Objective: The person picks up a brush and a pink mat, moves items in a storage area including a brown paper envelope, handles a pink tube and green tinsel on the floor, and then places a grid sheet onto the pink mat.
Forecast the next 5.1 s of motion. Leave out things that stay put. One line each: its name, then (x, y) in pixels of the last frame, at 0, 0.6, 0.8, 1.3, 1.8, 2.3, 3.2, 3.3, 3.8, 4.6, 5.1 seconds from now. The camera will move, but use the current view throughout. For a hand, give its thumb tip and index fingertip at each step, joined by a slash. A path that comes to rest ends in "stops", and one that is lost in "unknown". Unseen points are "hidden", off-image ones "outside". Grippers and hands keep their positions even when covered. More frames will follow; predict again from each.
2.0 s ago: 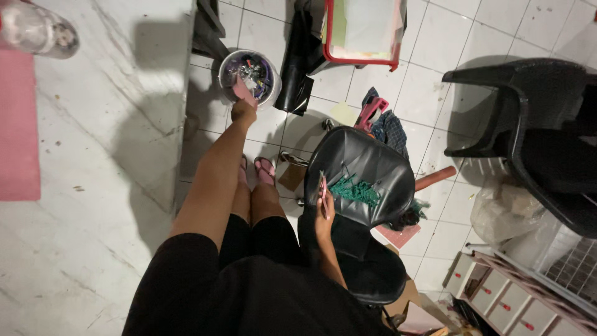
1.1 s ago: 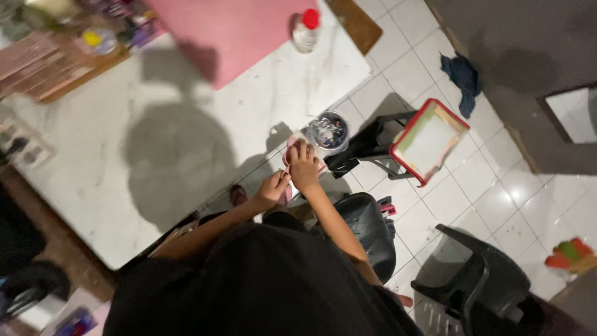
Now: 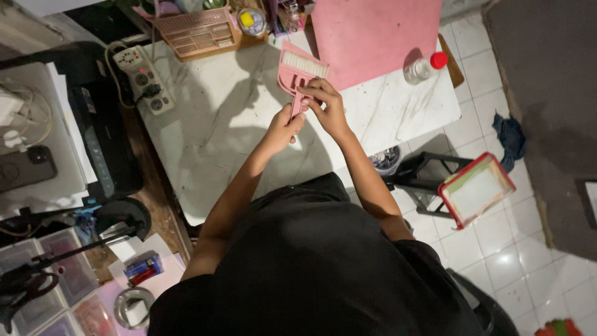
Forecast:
small pink dustpan: (298, 75) (303, 73) (304, 71) (288, 56) (267, 49) hidden hidden hidden hidden hidden hidden
small pink hand brush: (303, 69) (307, 66) (308, 65) (290, 51) (271, 43) hidden hidden hidden hidden hidden hidden
pink mat: (375, 39) (375, 39) (375, 39) (375, 39) (375, 39) (375, 39) (375, 39) (375, 39) (385, 12) (312, 134) (303, 131)
clear bottle with red cap: (424, 68) (424, 68) (424, 68) (424, 68) (424, 68) (424, 68) (424, 68) (424, 68) (424, 68) (430, 31) (408, 16)
left hand: (303, 115)/(303, 114) (309, 103)/(314, 104) (307, 113)/(315, 102) (304, 102)/(310, 87) (278, 92)/(287, 90) (251, 15)/outside (309, 59)/(306, 59) (319, 54)/(307, 49) (338, 23)/(332, 17) (259, 151)/(253, 146) (246, 146)/(246, 137)
right hand: (304, 101)/(300, 88) (319, 99)/(309, 87) (321, 102)/(309, 88) (305, 86)/(298, 77) (279, 87)/(267, 73) outside (361, 100)/(355, 100) (358, 133)/(353, 130) (397, 127)/(403, 120) (416, 34)/(455, 15) (396, 27)/(433, 16)

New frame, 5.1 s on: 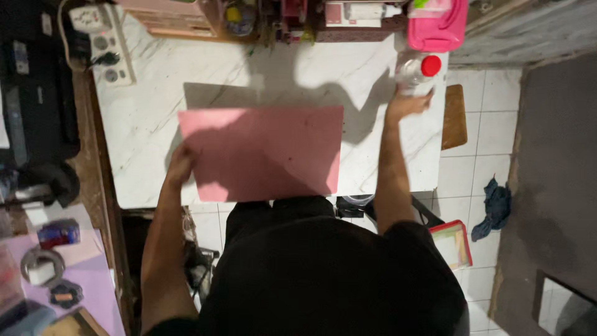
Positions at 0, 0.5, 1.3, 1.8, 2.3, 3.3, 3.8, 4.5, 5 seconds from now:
pink mat: (264, 153) (275, 140) (263, 144) stops
blue tumbler with pink lid: hidden (28, 334) (28, 334) (28, 334) (28, 334) (28, 334) (143, 202) (410, 56) (402, 43)
left hand: (195, 150)/(201, 140) (207, 134)/(199, 126) (168, 236)/(151, 233) (120, 269)/(110, 265) (117, 274)/(113, 271) outside (149, 230)/(125, 206) (322, 126)/(323, 106) (357, 20)/(364, 3)
right hand: (397, 79)/(438, 84) (311, 157)/(339, 142) (182, 128)/(190, 108) (95, 89)/(98, 78) (111, 195)/(106, 189) (129, 228)/(120, 213) (145, 232)/(145, 198) (371, 64)/(412, 69) (370, 55)/(410, 56)

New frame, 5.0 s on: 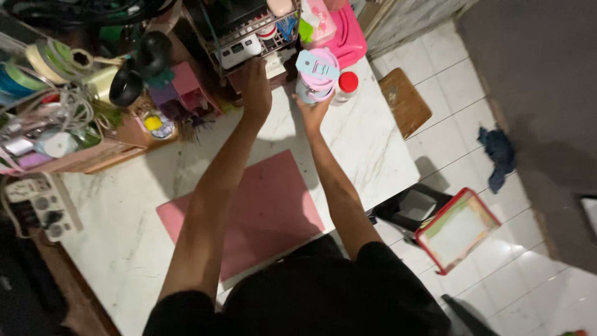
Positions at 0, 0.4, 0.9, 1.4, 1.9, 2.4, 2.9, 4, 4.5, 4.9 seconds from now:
white glue bottle: (278, 63) (278, 63) (275, 49) (297, 40) (296, 45) (296, 45) (296, 45) (296, 45) (296, 45) hidden
left hand: (265, 78)/(262, 62) (256, 72)/(250, 68) (282, 70)/(264, 54) (288, 60)/(287, 45) (270, 147)/(264, 136) (203, 301)/(184, 292) (186, 318)/(169, 311) outside outside outside
right hand: (295, 96)/(330, 81) (286, 155)/(301, 137) (281, 173)/(285, 158) (296, 192)/(297, 176) (290, 202)/(285, 186) (267, 230)/(253, 207) (230, 262)/(215, 233) outside outside outside

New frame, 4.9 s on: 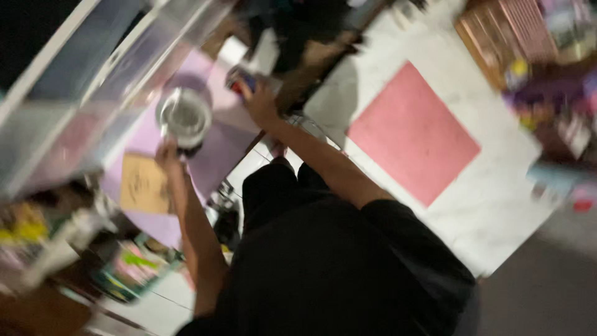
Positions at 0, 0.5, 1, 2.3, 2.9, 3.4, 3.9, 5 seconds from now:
round metal ashtray: (184, 117) (325, 127) (498, 152) (583, 157) (554, 154) hidden hidden hidden
blue pack with red lighter: (242, 83) (351, 143) (505, 184) (547, 159) (547, 159) hidden hidden hidden
flat brown pastel box: (146, 184) (146, 184) (146, 184) (146, 184) (146, 184) (146, 184) (159, 178) (221, 222)
left hand: (173, 132)/(173, 136) (292, 128)/(291, 129) (465, 136)/(461, 135) (521, 141)/(518, 139) (387, 141)/(385, 137) (251, 168)/(249, 166) (179, 199)/(169, 205) (244, 233)/(237, 233)
right hand: (248, 97)/(238, 73) (342, 157)/(364, 143) (487, 184)/(519, 191) (514, 164)/(531, 177) (405, 151)/(409, 140) (271, 144)/(261, 124) (193, 169)/(183, 150) (199, 146)/(193, 97)

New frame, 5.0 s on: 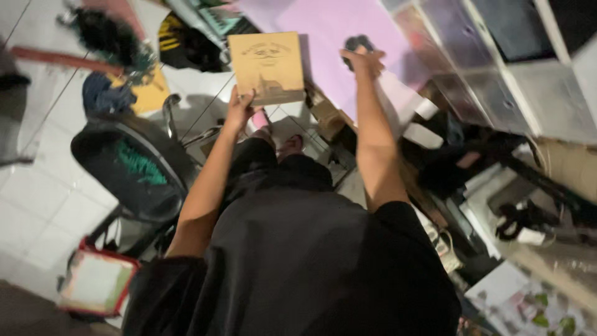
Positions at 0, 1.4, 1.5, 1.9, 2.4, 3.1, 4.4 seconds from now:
flat brown pastel box: (267, 68) outside outside outside outside outside outside
flower-shaped black case: (358, 52) outside outside outside outside outside outside
left hand: (250, 93)/(245, 83) outside outside outside outside outside outside
right hand: (341, 52)/(386, 54) outside outside outside outside outside outside

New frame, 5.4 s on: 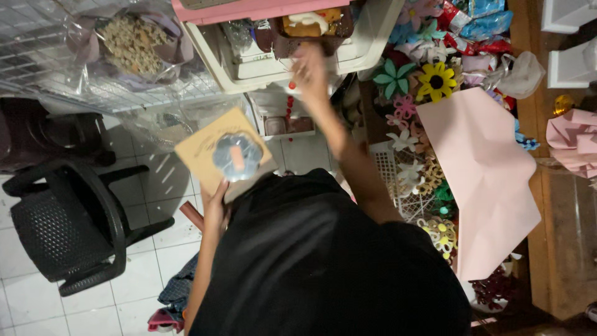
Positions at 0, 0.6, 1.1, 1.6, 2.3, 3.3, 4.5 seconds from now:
flat brown pastel box: (225, 154) (262, 127) (240, 147) (242, 125) (284, 85) (286, 66) hidden
flower-shaped black case: (237, 156) (277, 115) (247, 56) (248, 57) hidden hidden hidden
left hand: (226, 182)/(211, 171) (262, 145)/(254, 134) (239, 167)/(228, 158) (235, 146)/(229, 135) (242, 32)/(220, 14) (242, 9)/(227, 0) (245, 26)/(237, 15)
right hand: (287, 71)/(295, 54) (270, 131)/(282, 92) (239, 78)/(257, 42) (272, 88)/(277, 86) (293, 112)/(303, 99) (290, 98)/(301, 72) (225, 18)/(229, 1)

